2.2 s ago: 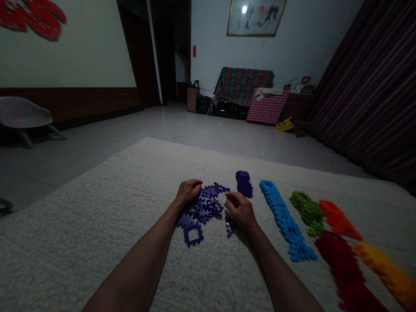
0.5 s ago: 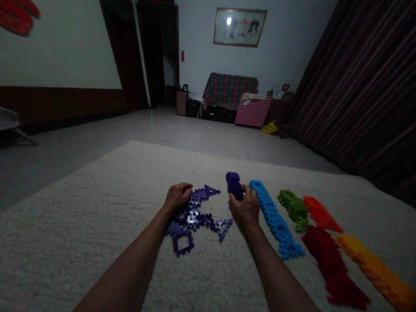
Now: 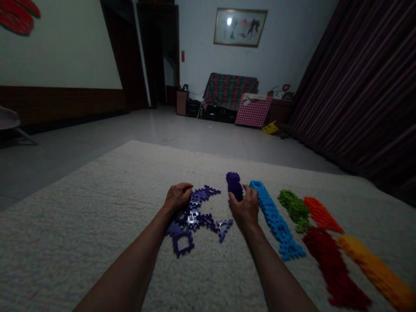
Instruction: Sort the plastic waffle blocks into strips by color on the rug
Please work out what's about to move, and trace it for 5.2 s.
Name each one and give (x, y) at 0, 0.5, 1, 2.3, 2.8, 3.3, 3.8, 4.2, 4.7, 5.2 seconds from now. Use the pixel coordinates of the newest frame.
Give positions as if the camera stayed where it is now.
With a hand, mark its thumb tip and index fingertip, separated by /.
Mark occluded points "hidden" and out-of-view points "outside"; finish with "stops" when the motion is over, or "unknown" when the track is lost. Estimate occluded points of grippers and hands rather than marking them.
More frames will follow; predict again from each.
solid purple square waffle block: (202, 194) (202, 194) (199, 196) (218, 202) (238, 196) (235, 196) (237, 198) (237, 198) (237, 198) hidden
purple square waffle block with cutout: (195, 199) (195, 199) (195, 199) (195, 199) (195, 199) (195, 199) (195, 199) (202, 203) (210, 196) (236, 199)
left hand: (189, 190)/(194, 187) (189, 189)/(195, 187) (190, 189)/(196, 186) (190, 190)/(195, 186) (190, 190)/(195, 186) (190, 189)/(194, 186) (198, 194)/(203, 191) (199, 198)/(205, 190) (202, 197)/(205, 197) (200, 196)/(203, 194)
right hand: (232, 192)/(241, 185) (212, 202)/(205, 194) (211, 198)/(204, 187) (216, 204)/(220, 194) (234, 198)/(241, 186) (231, 198)/(235, 186) (209, 211)/(205, 197) (209, 209)/(204, 196) (215, 204)/(212, 189) (240, 207)/(237, 190)

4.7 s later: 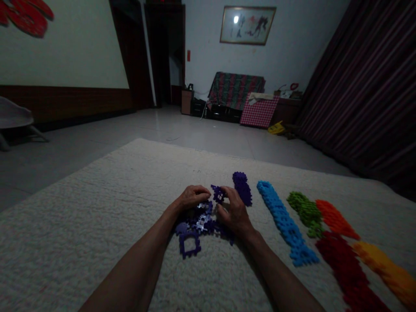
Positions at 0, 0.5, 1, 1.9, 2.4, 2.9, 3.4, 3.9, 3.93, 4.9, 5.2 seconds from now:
purple square waffle block with cutout: (219, 195) (244, 199) (244, 200) (246, 202) (246, 202) hidden hidden hidden hidden hidden hidden
purple window waffle block: (203, 217) (203, 217) (203, 217) (209, 210) (219, 199) (225, 199) (247, 204) stops
purple square waffle block: hidden hidden hidden hidden hidden hidden (213, 227) (213, 227) (213, 227) (208, 214) (209, 207)
purple window waffle block: hidden hidden hidden hidden hidden hidden (201, 225) (201, 225) (201, 225) (202, 215) (206, 212)
purple round-hole waffle block: hidden hidden hidden hidden hidden hidden (192, 215) (192, 215) (192, 215) (198, 214) (202, 210)
purple square frame waffle block: (190, 244) (190, 244) (190, 244) (190, 244) (190, 244) (190, 244) (190, 244) (190, 244) (190, 244) (213, 243) (221, 242)
purple triangle waffle block: (230, 231) (230, 231) (230, 231) (230, 231) (230, 231) (230, 231) (230, 231) (230, 231) (230, 231) (221, 225) (225, 225)
left hand: (209, 196)/(211, 197) (207, 196)/(209, 193) (206, 195)/(209, 192) (205, 202)/(208, 202) (215, 199)/(211, 196) (218, 199)/(217, 197) (189, 191)/(191, 187) (187, 194)/(188, 189) (187, 196)/(189, 191) (199, 228)/(204, 209) (200, 209)/(206, 203)
right hand: (221, 204)/(219, 188) (248, 208)/(245, 190) (248, 209)/(245, 190) (220, 209)/(214, 202) (214, 204)/(220, 191) (222, 204)/(226, 188) (242, 204)/(249, 194) (244, 204)/(249, 193) (244, 205)/(248, 195) (224, 238)/(219, 233) (227, 237)/(220, 233)

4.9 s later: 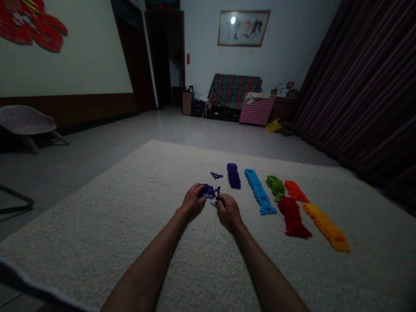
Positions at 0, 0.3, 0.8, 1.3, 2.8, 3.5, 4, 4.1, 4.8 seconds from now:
purple square waffle block: (209, 191) (210, 186) (210, 186) (207, 184) (235, 185) (235, 185) (235, 185) (235, 185) hidden
purple window waffle block: (205, 191) (208, 189) (206, 186) hidden (210, 187) (212, 182) (218, 183) (219, 183) (236, 186)
purple square frame waffle block: (212, 201) (217, 200) (213, 188) stops
purple triangle waffle block: (217, 192) (219, 192) (215, 199) hidden hidden hidden hidden hidden (220, 207)
left hand: (204, 198)/(206, 186) (204, 187)/(208, 183) (200, 179)/(202, 176) (196, 178)/(197, 174) (198, 179)/(200, 176) (209, 185)/(210, 185) (211, 190)/(213, 191) (212, 190)/(214, 189) (199, 179)/(201, 177)
right hand: (219, 201)/(216, 199) (221, 199)/(216, 198) (219, 191)/(216, 191) (205, 183)/(209, 180) (213, 190)/(213, 183) (215, 188)/(214, 178) (212, 184)/(216, 180) (213, 184)/(216, 179) (232, 186)/(238, 180)

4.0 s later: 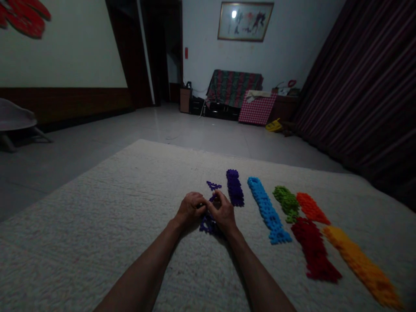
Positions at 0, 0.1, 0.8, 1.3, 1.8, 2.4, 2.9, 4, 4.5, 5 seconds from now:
purple window waffle block: (214, 198) (216, 198) (238, 202) (239, 201) (239, 202) (238, 204) (238, 204) hidden hidden hidden
purple round-hole waffle block: (195, 207) (195, 207) (195, 207) (195, 207) (194, 208) (201, 201) (207, 202) (241, 203) (239, 203) (238, 206)
purple triangle waffle block: hidden hidden (217, 230) (217, 230) (217, 230) (217, 230) (217, 230) (217, 230) (217, 230) (213, 221)
left hand: (205, 207)/(208, 208) (207, 207)/(210, 206) (191, 192)/(194, 189) (191, 192)/(193, 189) (195, 205)/(198, 196) (200, 211)/(204, 197) unknown
right hand: (207, 200)/(212, 193) (209, 200)/(213, 192) (233, 201)/(240, 194) (233, 198)/(242, 192) (225, 201)/(226, 192) (210, 208)/(209, 201) (213, 202)/(213, 197) (235, 201)/(245, 197) (235, 201)/(243, 195) (209, 224)/(211, 210)

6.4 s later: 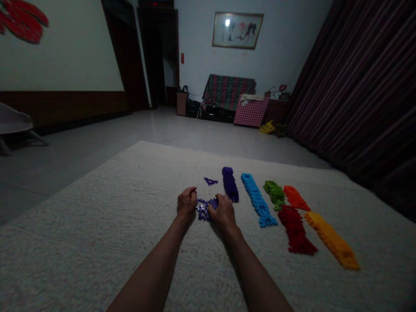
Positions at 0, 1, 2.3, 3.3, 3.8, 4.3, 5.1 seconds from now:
solid purple square waffle block: (213, 204) hidden (234, 198) hidden hidden hidden hidden
purple square frame waffle block: (203, 208) (203, 208) (214, 193) (234, 200) (233, 201) (233, 201) hidden
purple triangle waffle block: hidden (213, 216) (213, 216) (213, 216) (212, 215) (217, 209) (231, 204)
purple triangle waffle block: (203, 216) (203, 216) (203, 216) (203, 216) (204, 214) (205, 211) (207, 206)
left hand: (194, 192)/(197, 188) (193, 197)/(197, 195) (210, 197)/(210, 196) (196, 189)/(196, 185) (201, 200)/(205, 196) unknown
right hand: (211, 204)/(214, 195) (223, 197)/(220, 193) (212, 195)/(216, 187) (229, 197)/(238, 193) (218, 217)/(210, 203) (214, 211)/(215, 203) (222, 203)/(230, 194)

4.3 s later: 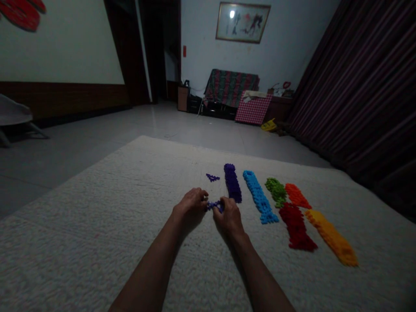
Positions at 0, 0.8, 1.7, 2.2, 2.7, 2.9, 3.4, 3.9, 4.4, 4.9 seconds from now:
purple triangle waffle block: (219, 205) (233, 200) (237, 201) (239, 202) (239, 202) (239, 202) hidden hidden hidden hidden
purple triangle waffle block: (207, 206) (210, 202) (216, 194) (217, 198) (220, 199) (221, 199) (234, 201) (243, 205) stops
purple triangle waffle block: (213, 178) (213, 178) (213, 178) (213, 178) (213, 178) (213, 178) (213, 178) (213, 178) (218, 187) (215, 190)
right hand: (217, 207)/(218, 199) (225, 200)/(233, 191) (226, 203)/(224, 192) (220, 204)/(216, 194) (218, 202)/(218, 192) (223, 202)/(220, 192) (239, 207)/(233, 193) (228, 205)/(220, 196) stops

